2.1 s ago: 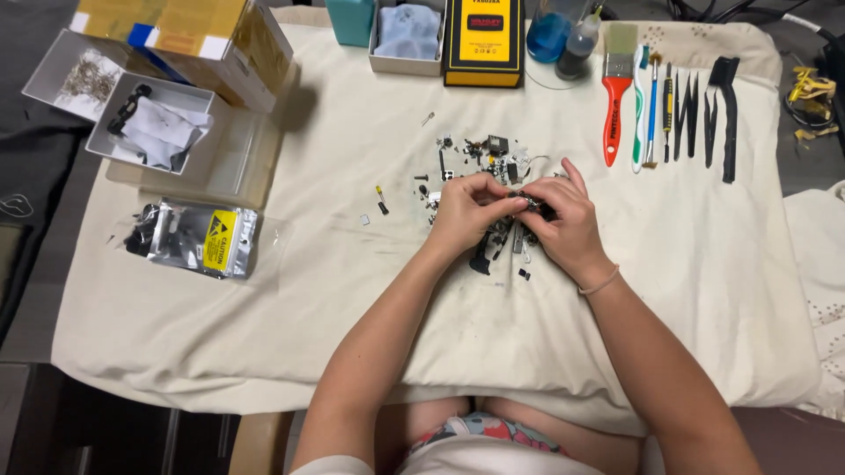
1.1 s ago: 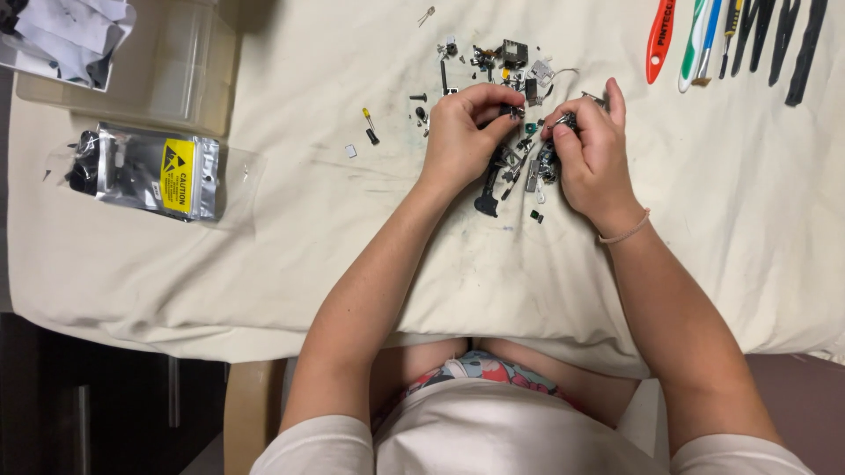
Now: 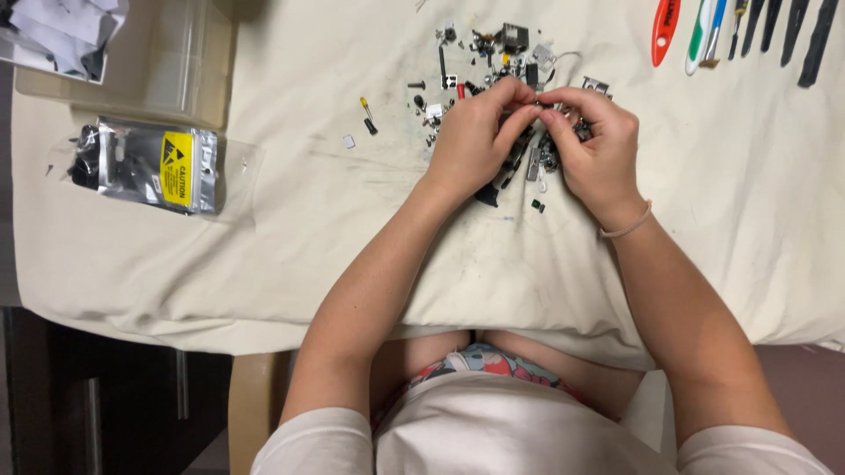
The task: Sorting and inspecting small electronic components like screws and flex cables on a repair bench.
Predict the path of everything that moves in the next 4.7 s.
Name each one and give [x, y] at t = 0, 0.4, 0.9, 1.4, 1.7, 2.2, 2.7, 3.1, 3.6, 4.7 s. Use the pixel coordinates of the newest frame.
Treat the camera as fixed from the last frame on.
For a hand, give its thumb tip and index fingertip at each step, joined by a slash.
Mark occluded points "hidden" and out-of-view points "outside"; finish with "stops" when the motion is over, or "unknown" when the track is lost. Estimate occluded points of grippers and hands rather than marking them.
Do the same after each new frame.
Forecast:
small black rectangular chip: [541, 106] [544, 112] [541, 113] [542, 113] [543, 113] [543, 112] [562, 106] [550, 111] [610, 95] [636, 111]
left hand: [534, 110]/[531, 110] [530, 113]/[534, 109] [531, 112]/[540, 106] [548, 122]/[540, 119] [520, 121]/[541, 110] [546, 124]/[545, 122] [538, 117]/[546, 129] [547, 123]/[549, 110] [511, 114]/[530, 109] [528, 106]/[526, 80]
right hand: [547, 111]/[542, 102] [556, 113]/[547, 103] [545, 114]/[545, 105] [545, 117]/[551, 119] [551, 112]/[556, 112] [551, 111]/[553, 116] [569, 106]/[569, 112] [560, 112]/[566, 120] [625, 95]/[625, 102] [532, 83]/[533, 80]

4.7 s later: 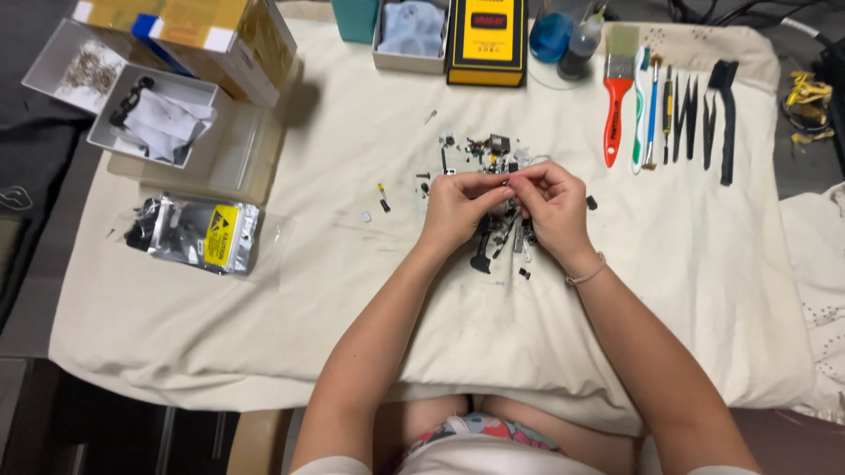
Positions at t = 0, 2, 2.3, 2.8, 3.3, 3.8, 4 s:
left hand: [511, 192]/[509, 174] [495, 170]/[503, 157] [491, 176]/[498, 159] [478, 173]/[490, 155] [465, 177]/[488, 157] [499, 195]/[499, 191] [503, 179]/[508, 175]

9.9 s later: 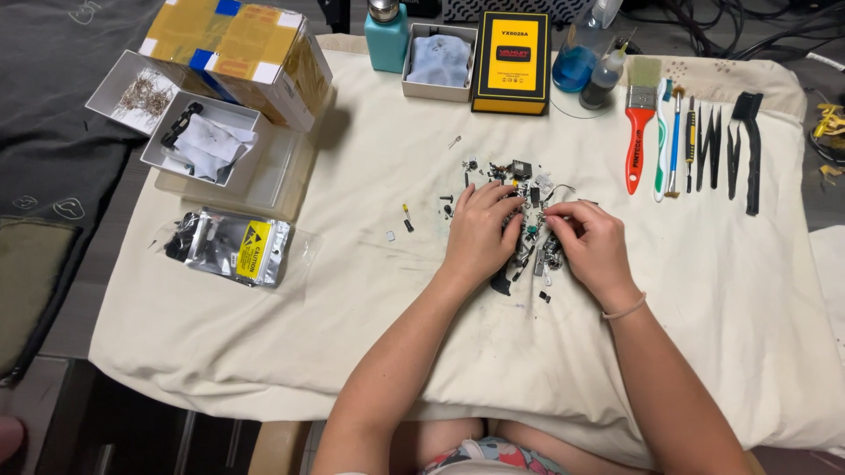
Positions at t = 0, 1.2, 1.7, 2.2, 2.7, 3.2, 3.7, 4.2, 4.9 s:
pile of small electronic parts: [524, 224] [522, 227] [497, 228] [490, 228] [490, 228] [485, 229] [499, 223] stops
dark blue square component: hidden hidden [472, 260] [468, 261] [439, 239] [428, 243] stops
black square bracket with window: [522, 169] [522, 169] [522, 169] [535, 152] [532, 164] stops
left hand: [519, 217]/[523, 201] [523, 291]/[517, 204] [503, 229]/[478, 173] [455, 180]/[447, 134] [445, 250]/[445, 229] [535, 326]/[517, 254] [532, 219]/[523, 198] [518, 229]/[520, 207] [510, 222]/[515, 211]
right hand: [550, 218]/[546, 212] [544, 237]/[546, 226] [525, 205]/[525, 193] [528, 156]/[531, 150] [548, 195]/[546, 189] [545, 232]/[540, 225] [526, 213]/[526, 214] [521, 224]/[519, 218] [537, 218]/[531, 207]

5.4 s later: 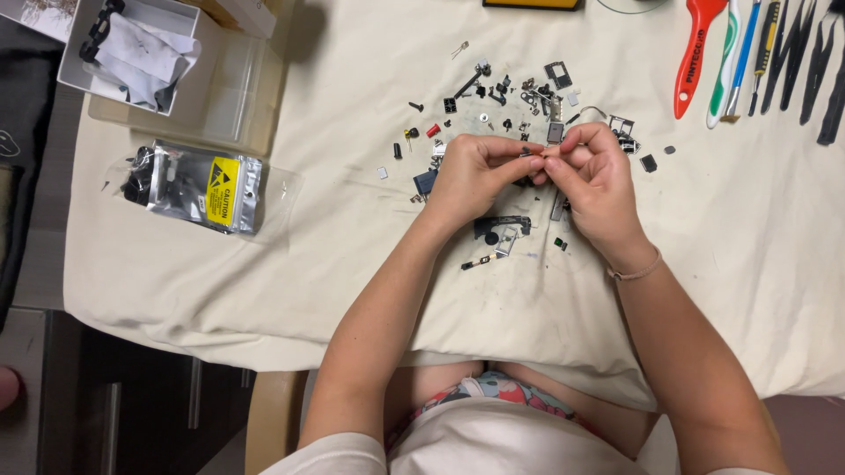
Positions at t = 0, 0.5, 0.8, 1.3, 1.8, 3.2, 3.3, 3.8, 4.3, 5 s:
orange and black flex cable: [535, 153] [534, 157] [551, 143] [545, 152] [557, 154] [559, 150] [614, 123] [666, 125] stops
pile of small electronic parts: [512, 158] [512, 158] [512, 158] [512, 158] [512, 158] [512, 158] [512, 158] [512, 158] [527, 159] [531, 161]
left hand: [542, 165]/[546, 146] [535, 168]/[537, 151] [529, 162]/[534, 128] [531, 161]/[539, 153] [547, 168]/[555, 145] [537, 160]/[540, 152] [529, 151]/[531, 153] [532, 157]/[531, 125] [550, 202]/[550, 165] [534, 191]/[532, 159]
right hand: [545, 159]/[564, 146] [547, 157]/[567, 145] [560, 151]/[579, 138] [562, 152]/[583, 144] [558, 155]/[578, 144] [580, 144]/[582, 141] [616, 128]/[617, 127] [698, 128]/[693, 128] [600, 155]/[606, 154] [574, 190]/[593, 165]

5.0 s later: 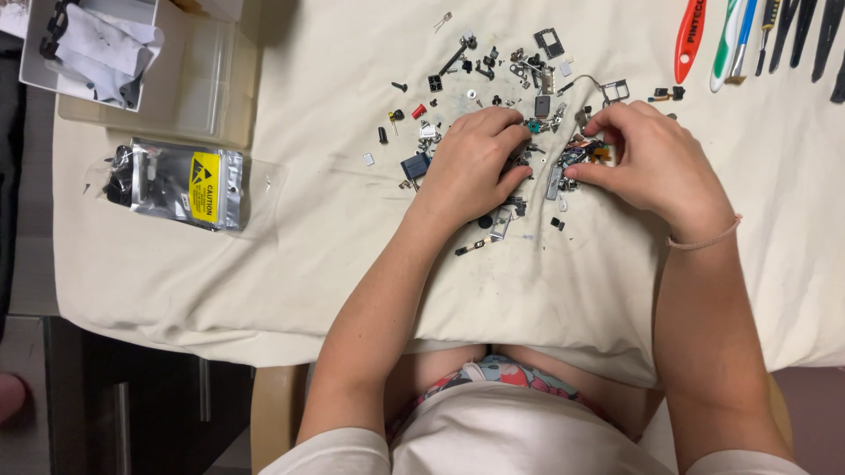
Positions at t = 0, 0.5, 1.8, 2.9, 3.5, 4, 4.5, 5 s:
left hand: [527, 172]/[524, 138] [530, 156]/[519, 128] [490, 104]/[474, 126] [511, 114]/[519, 106] [509, 114]/[515, 108] [495, 129]/[508, 92] [547, 206]/[537, 117] [524, 145]/[496, 71]
right hand: [570, 169]/[589, 142] [582, 120]/[568, 99] [534, 105]/[533, 89] [519, 118]/[514, 100] [523, 110]/[517, 104] [611, 71]/[613, 53] [548, 111]/[556, 88] [609, 77]/[593, 55]

